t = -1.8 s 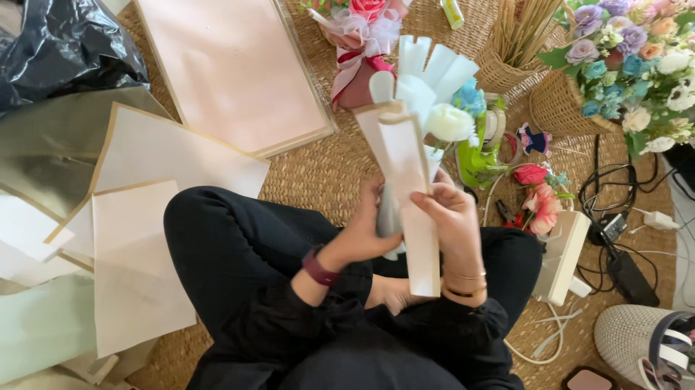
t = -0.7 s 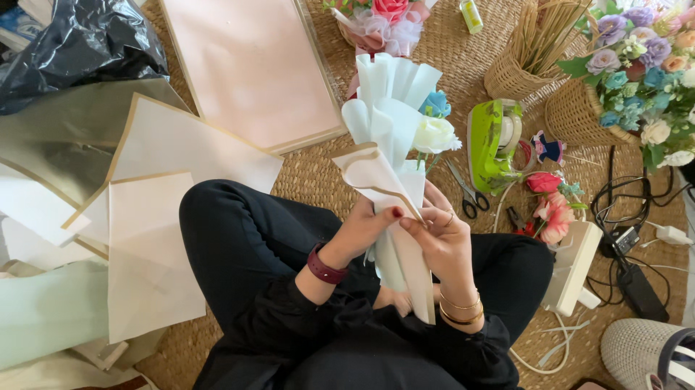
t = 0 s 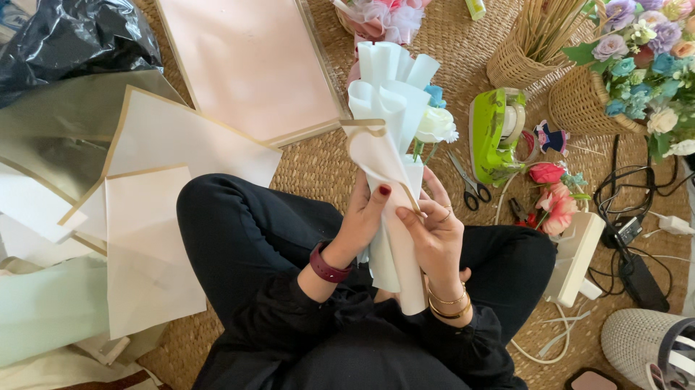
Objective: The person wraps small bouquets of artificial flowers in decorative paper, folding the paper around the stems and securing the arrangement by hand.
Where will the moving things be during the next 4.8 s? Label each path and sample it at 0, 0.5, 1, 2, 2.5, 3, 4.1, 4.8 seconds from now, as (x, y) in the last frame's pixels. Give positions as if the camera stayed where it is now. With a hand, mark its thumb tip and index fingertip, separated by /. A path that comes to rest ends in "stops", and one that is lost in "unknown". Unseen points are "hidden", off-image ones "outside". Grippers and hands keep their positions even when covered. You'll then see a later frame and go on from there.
small flower bouquet in pale blue paper: (400, 135) (389, 134) (387, 139) (382, 155) (389, 173) (407, 174) (388, 150) (381, 187)
folded white wrapping sheet with gold edge: (393, 206) (391, 213) (413, 198) (358, 202) (334, 218) (362, 229) (386, 212) (343, 256)
left hand: (383, 191)/(382, 162) (396, 200)/(373, 156) (401, 203)/(353, 146) (387, 217)/(387, 202) (382, 237)/(397, 224) (361, 200)/(398, 204) (387, 216)/(390, 185) (339, 212)/(347, 199)
right hand: (403, 218)/(406, 217) (413, 208)/(411, 207) (414, 203)/(417, 198) (387, 243)/(422, 206) (370, 267)/(407, 253) (390, 252)/(416, 240) (393, 217)/(409, 218) (382, 266)/(417, 234)

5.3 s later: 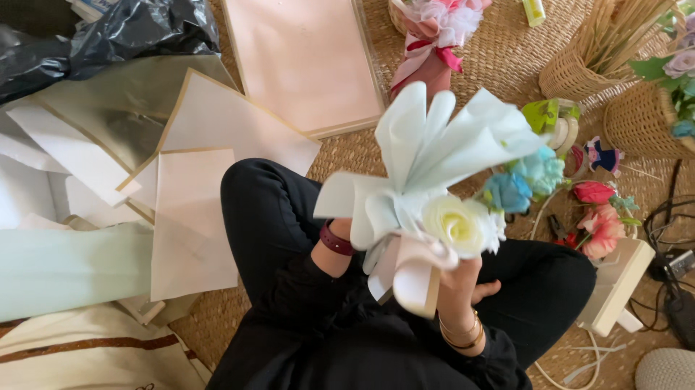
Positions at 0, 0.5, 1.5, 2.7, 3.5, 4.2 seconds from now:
small flower bouquet in pale blue paper: (424, 195) (441, 146) (424, 133) (446, 158) (436, 140) (415, 170)
folded white wrapping sheet with gold edge: (413, 265) (416, 190) (436, 180) (421, 216) (410, 196) (346, 187)
left hand: (413, 216)/(422, 200) (415, 192)/(428, 180) (433, 189)/(417, 167) (423, 219)/(433, 185) (418, 204)/(427, 197) (397, 226)/(405, 175)
right hand: (479, 278)/(468, 231) (417, 208)/(458, 184) (440, 195)/(448, 200) (438, 212)/(447, 221) (425, 212)/(439, 216) (484, 248)/(483, 243)

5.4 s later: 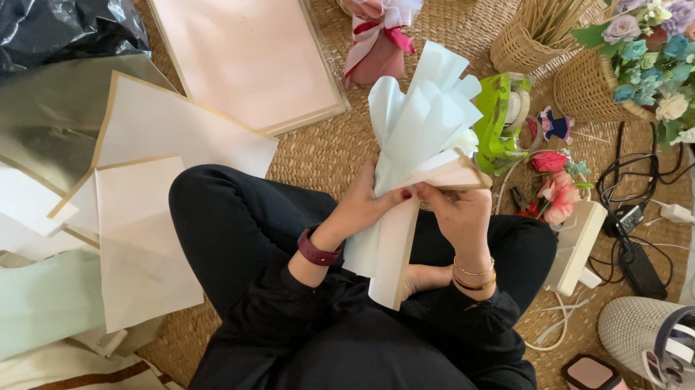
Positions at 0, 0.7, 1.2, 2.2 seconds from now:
folded white wrapping sheet with gold edge: (410, 206) (411, 205) (410, 206) (386, 202)
left hand: (409, 194)/(389, 172) (415, 199)/(393, 173) (411, 203)/(398, 170) (395, 193)/(394, 174)
right hand: (411, 189)/(424, 190) (419, 188)/(429, 191) (417, 183)/(430, 190) (396, 224)/(408, 224)

